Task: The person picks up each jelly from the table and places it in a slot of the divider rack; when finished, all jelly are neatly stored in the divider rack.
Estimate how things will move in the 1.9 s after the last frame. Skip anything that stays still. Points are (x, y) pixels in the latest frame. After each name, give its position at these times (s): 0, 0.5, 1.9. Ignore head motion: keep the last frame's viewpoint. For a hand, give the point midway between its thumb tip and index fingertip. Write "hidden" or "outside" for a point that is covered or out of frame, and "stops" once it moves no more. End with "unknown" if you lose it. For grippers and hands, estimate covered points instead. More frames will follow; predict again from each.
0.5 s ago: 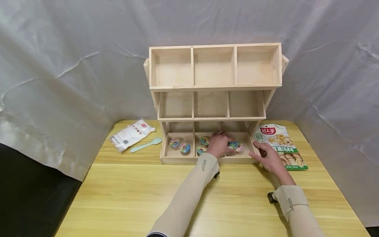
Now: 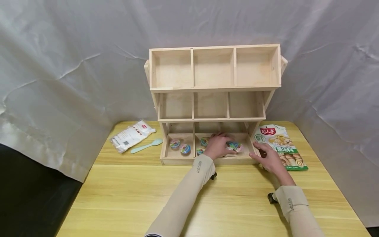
left hand: (237, 147) (220, 147) (171, 151)

